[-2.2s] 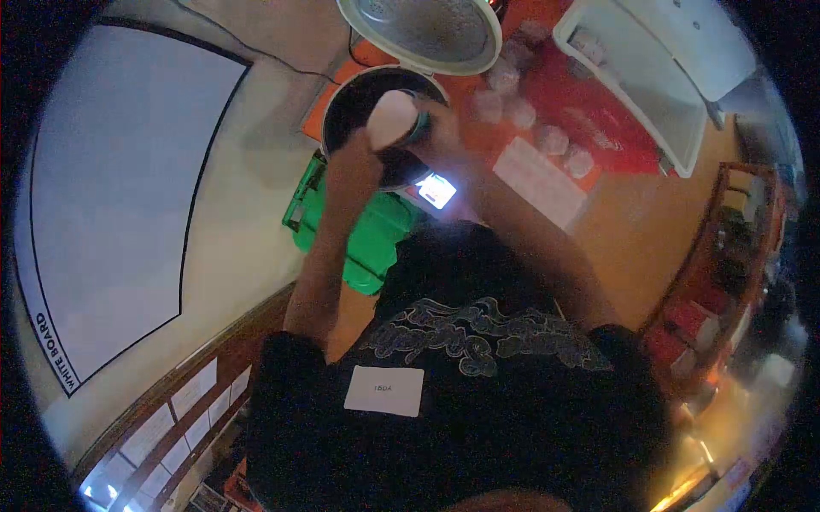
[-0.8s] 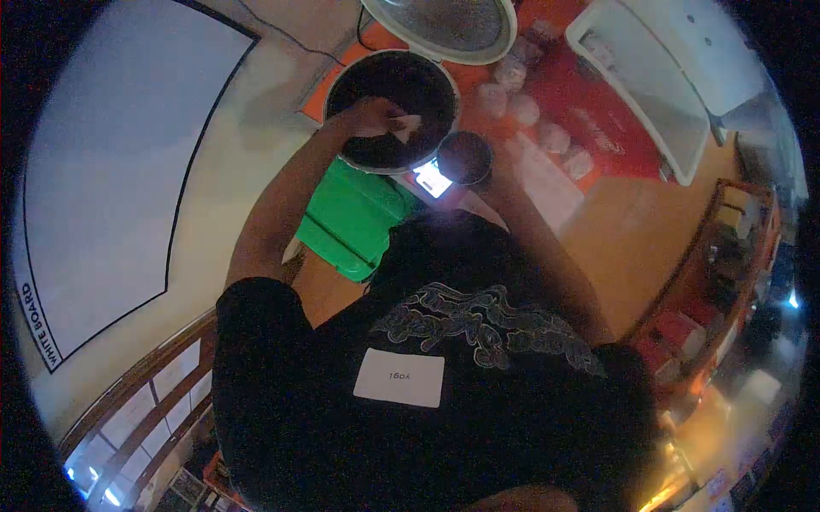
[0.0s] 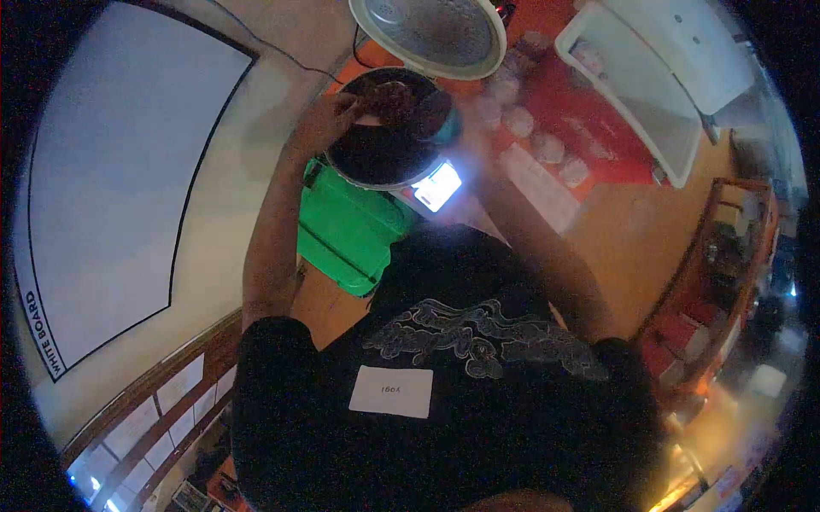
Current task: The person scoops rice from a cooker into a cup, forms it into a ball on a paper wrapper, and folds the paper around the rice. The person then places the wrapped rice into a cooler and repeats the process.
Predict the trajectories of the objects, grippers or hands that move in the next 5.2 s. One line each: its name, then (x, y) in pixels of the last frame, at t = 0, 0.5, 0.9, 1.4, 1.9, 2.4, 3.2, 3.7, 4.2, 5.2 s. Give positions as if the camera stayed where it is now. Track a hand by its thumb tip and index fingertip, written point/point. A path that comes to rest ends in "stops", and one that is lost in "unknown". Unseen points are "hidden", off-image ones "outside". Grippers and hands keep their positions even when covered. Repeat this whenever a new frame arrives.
white rice paddle: (372, 110) (375, 120) (381, 123) (391, 124) (380, 125) (389, 121) (395, 139) (402, 123) (395, 139) (363, 132)
blue cup: (436, 118) (394, 124) (401, 113) (411, 112) (406, 122) (409, 111) (416, 135) (416, 112) (426, 129) (498, 155)
left hand: (366, 107)/(365, 105) (366, 146)/(364, 120) (364, 152)/(368, 123) (370, 149)/(380, 126) (349, 140)/(363, 125) (383, 143)/(379, 126) (385, 157)/(389, 138) (394, 141)/(394, 127) (371, 163)/(389, 146) (387, 130)/(364, 118)
right hand: (450, 108)/(439, 95) (399, 94)/(382, 97) (405, 94)/(388, 90) (413, 84)/(397, 87) (414, 91)/(396, 95) (415, 96)/(403, 91) (408, 106)/(397, 112) (433, 91)/(416, 87) (420, 152)/(411, 118) (504, 158)/(491, 144)

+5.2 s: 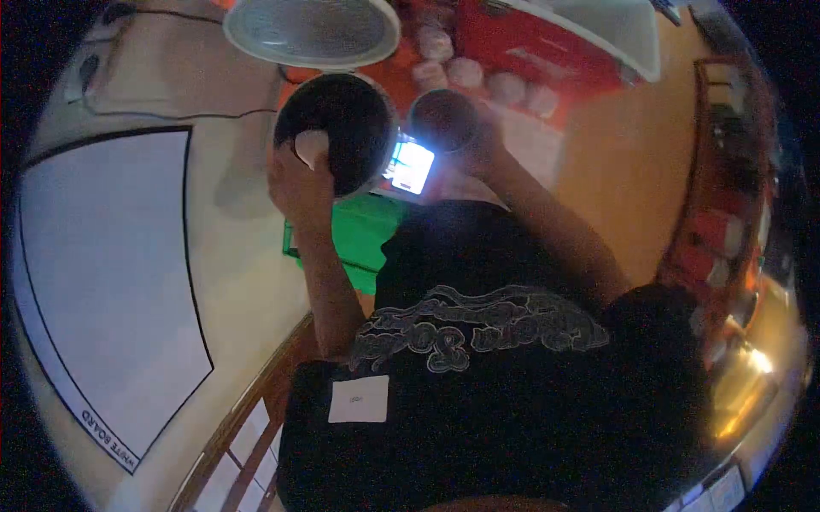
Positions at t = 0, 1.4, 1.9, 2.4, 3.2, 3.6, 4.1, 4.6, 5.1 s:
white rice paddle: (310, 151) (331, 150) stops
blue cup: (443, 120) (500, 182) (467, 122) (432, 83) stops
printed paper wrapper: (523, 154) (523, 154) (523, 154) (515, 172) (515, 175) (504, 191) (509, 190) (505, 190) (516, 193)
dark rice ball: (443, 119) hidden (505, 181) stops
left hand: (321, 145)/(296, 143) (498, 199)/(512, 172) (485, 144)/(459, 111) (491, 180)/(486, 150) (485, 211)/(483, 194) (486, 178)/(479, 179) (492, 179)/(482, 177) (459, 189)/(444, 165) (448, 170)/(441, 144)
right hand: (448, 121)/(433, 111) (503, 202)/(525, 160) (517, 203)/(529, 176) (519, 205)/(522, 197) (523, 222)/(530, 212) (528, 202)/(530, 199) (506, 215)/(506, 199) (503, 217)/(505, 196) (510, 213)/(506, 191)

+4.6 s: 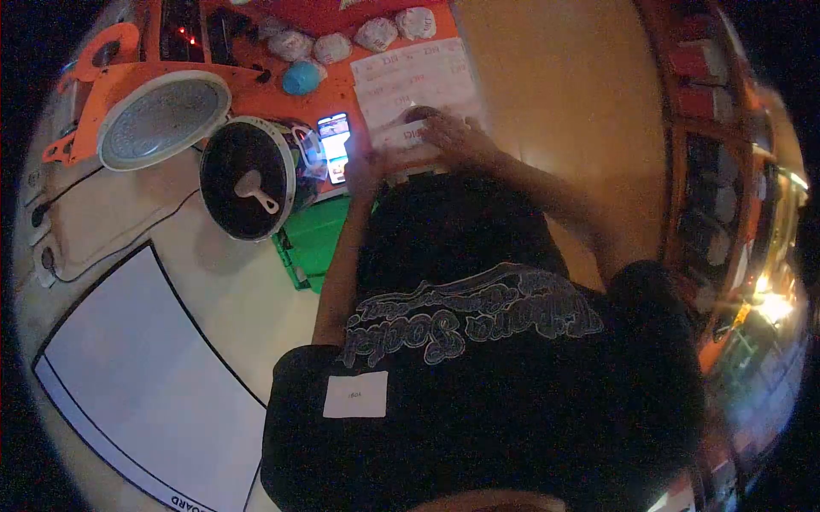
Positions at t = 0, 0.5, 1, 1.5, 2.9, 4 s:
left hand: (384, 150)/(358, 137) (364, 140)/(341, 122) (408, 82)/(406, 77) (408, 148)/(408, 140) (396, 149)/(394, 138) (398, 120)/(386, 109)
right hand: (441, 151)/(428, 130) (436, 143)/(420, 125) (434, 155)/(413, 135) (453, 135)/(451, 120) (434, 153)/(428, 137) (443, 111)/(446, 102)

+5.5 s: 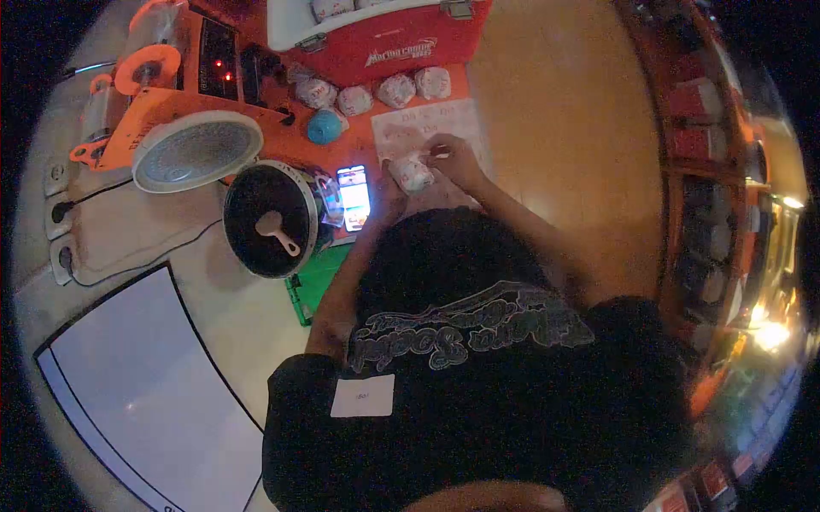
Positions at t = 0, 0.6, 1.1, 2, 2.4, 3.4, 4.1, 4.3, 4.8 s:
white rice paddle: (274, 229) (274, 229) (274, 229) (274, 229) (274, 229) (265, 229) (249, 211) (262, 221) (237, 202)
blue cup: (324, 127) (324, 127) (324, 127) (324, 127) (324, 127) (323, 133) (324, 136) (348, 169) (352, 202)
printed paper wrapper: (411, 172) (413, 170) outside outside outside hidden hidden hidden hidden
left hand: (403, 177)/(397, 158) (398, 177)/(371, 153) (365, 143)/(339, 129) (349, 156)/(320, 134) (337, 161)/(306, 139) (273, 240)/(259, 237) (248, 233)/(249, 229) (255, 238)/(257, 231) (247, 212)/(252, 203)
right hand: (423, 155)/(420, 147) (416, 165)/(389, 157) outside (364, 24)/(366, 21) (355, 28)/(355, 22) (309, 127)/(307, 130) (312, 142)/(301, 125) (332, 170)/(329, 151) (344, 225)/(325, 196)

